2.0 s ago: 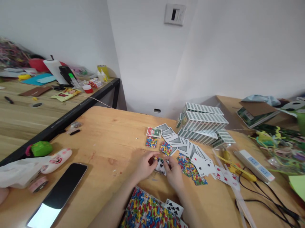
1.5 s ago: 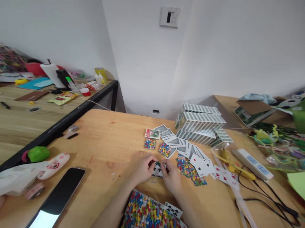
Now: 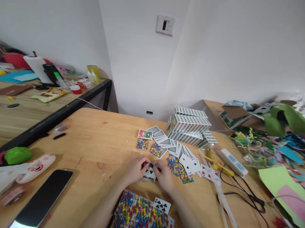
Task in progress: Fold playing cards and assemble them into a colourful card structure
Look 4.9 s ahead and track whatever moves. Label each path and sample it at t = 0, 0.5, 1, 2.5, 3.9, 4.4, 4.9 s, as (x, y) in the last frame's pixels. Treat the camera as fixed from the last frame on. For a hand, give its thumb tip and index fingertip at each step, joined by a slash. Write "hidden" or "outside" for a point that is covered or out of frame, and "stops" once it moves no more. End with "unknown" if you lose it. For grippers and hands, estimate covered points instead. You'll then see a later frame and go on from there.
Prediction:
folded clubs playing card: (150, 172) (150, 174) (152, 171) (147, 163) (149, 163) (148, 163) (145, 164)
left hand: (148, 164)/(150, 165) (149, 165)/(150, 168) (150, 163)/(151, 165) (145, 162)/(148, 157) (143, 160)/(149, 157) (145, 160)/(146, 157) (142, 157)/(147, 152)
right hand: (154, 166)/(153, 168) (155, 170)/(154, 168) (156, 166)/(155, 166) (153, 158)/(153, 159) (154, 156)/(151, 158) (152, 159)/(152, 160) (150, 161)/(148, 159)

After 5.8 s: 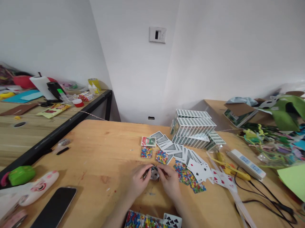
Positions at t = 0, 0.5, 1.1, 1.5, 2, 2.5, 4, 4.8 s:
folded clubs playing card: (154, 173) (155, 170) (161, 165) (158, 163) (153, 168) (154, 170) (158, 167) (155, 169)
colourful assembled card structure: (146, 221) (146, 221) (155, 225) (152, 210) stops
left hand: (150, 171)/(153, 166) (148, 169)/(149, 159) (142, 209)/(149, 216) (148, 164)/(149, 161) (150, 163)/(152, 160) (151, 164)/(154, 162) (154, 176)/(152, 175) (151, 179)/(150, 178)
right hand: (159, 170)/(155, 168) (162, 167)/(159, 165) (167, 161)/(166, 160) (162, 164)/(162, 159) (161, 164)/(155, 164) (159, 166)/(153, 165) (164, 163)/(161, 160) (157, 168)/(154, 163)

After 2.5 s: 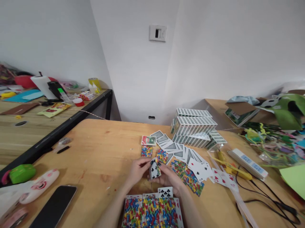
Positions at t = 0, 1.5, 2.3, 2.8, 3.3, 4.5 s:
folded clubs playing card: (154, 169) (158, 166) (155, 168) (156, 167) (156, 169) (158, 164)
left hand: (151, 163)/(154, 161) (154, 175)/(152, 174) (151, 177)/(150, 177) (153, 178)/(153, 178) (153, 179)/(153, 178) (154, 175)/(153, 177)
right hand: (159, 165)/(153, 164) (164, 162)/(161, 159) (157, 167)/(154, 162) (158, 165)/(157, 163) (158, 167)/(159, 165) (158, 164)/(157, 161)

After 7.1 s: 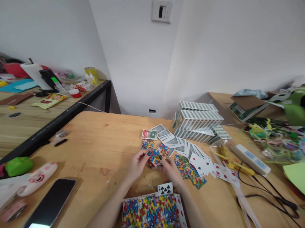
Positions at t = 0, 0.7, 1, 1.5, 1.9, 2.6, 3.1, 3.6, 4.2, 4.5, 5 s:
folded clubs playing card: (155, 158) (155, 158) (157, 156) (157, 156) (157, 157) (156, 159) (156, 158) (156, 158) (156, 158) (156, 160) (155, 164)
left hand: (150, 155)/(150, 156) (150, 156)/(151, 156) (151, 156)/(152, 155) (153, 159)/(153, 155) (152, 157)/(154, 150) (153, 161)/(153, 153) (154, 162)/(153, 153) (154, 162)/(156, 149) (154, 163)/(157, 151) (153, 167)/(156, 151) (152, 174)/(158, 156)
right hand: (160, 158)/(155, 158) (160, 159)/(157, 154) (160, 157)/(160, 149) (161, 158)/(159, 155) (162, 157)/(159, 159) (161, 160)/(159, 160) (161, 159)/(160, 156) (161, 158)/(160, 157) (163, 157)/(163, 155) (162, 160)/(161, 159) (161, 164)/(162, 161)

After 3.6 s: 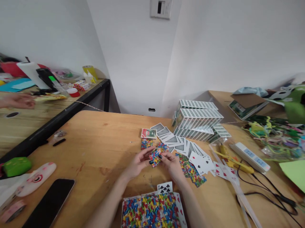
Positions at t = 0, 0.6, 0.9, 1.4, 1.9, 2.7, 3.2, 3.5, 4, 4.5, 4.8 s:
folded clubs playing card: (155, 157) (155, 157) (155, 159) (154, 163) (155, 164) (153, 158) (153, 158) (153, 163) (152, 163) (152, 164) (157, 160)
left hand: (153, 162)/(155, 148) (153, 162)/(156, 150) (153, 166)/(156, 150) (152, 173)/(157, 155) (152, 174)/(157, 155) (152, 168)/(153, 148) (153, 162)/(155, 151) (153, 159)/(149, 162) (150, 155)/(150, 160) (150, 155)/(151, 156) (154, 160)/(148, 167)
right hand: (161, 157)/(160, 156) (163, 156)/(163, 155) (161, 160)/(161, 158) (160, 163)/(161, 160) (160, 162)/(160, 161) (156, 169)/(156, 155) (157, 160)/(158, 157) (156, 162)/(159, 163) (157, 159)/(154, 159) (156, 158)/(150, 156) (161, 155)/(158, 158)

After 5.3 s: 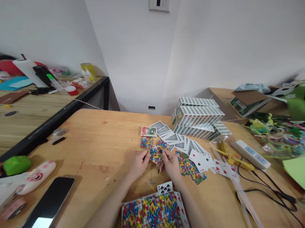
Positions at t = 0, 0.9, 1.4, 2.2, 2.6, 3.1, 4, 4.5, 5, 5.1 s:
folded clubs playing card: (156, 155) (146, 146) stops
colourful assembled card structure: (153, 212) (153, 212) (154, 206) (150, 201) stops
red-suit card with colourful back: (195, 158) (195, 158) (195, 158) (197, 157) (210, 154) (192, 154) (159, 154) stops
spades card with colourful back: (206, 161) (206, 161) (206, 161) (210, 160) (212, 159) (193, 160) (159, 160) (153, 169) stops
left hand: (149, 154)/(148, 160) (141, 146)/(141, 154) (138, 144)/(140, 150) (140, 143)/(140, 149) (140, 144)/(141, 150) (144, 147)/(144, 152) (149, 156)/(149, 162) (148, 152)/(149, 153) (151, 158)/(147, 164) (150, 157)/(145, 163)
right hand: (162, 152)/(158, 152) (161, 170)/(160, 166) (163, 175)/(163, 178) (200, 163)/(202, 165) (216, 156)/(216, 161) unknown

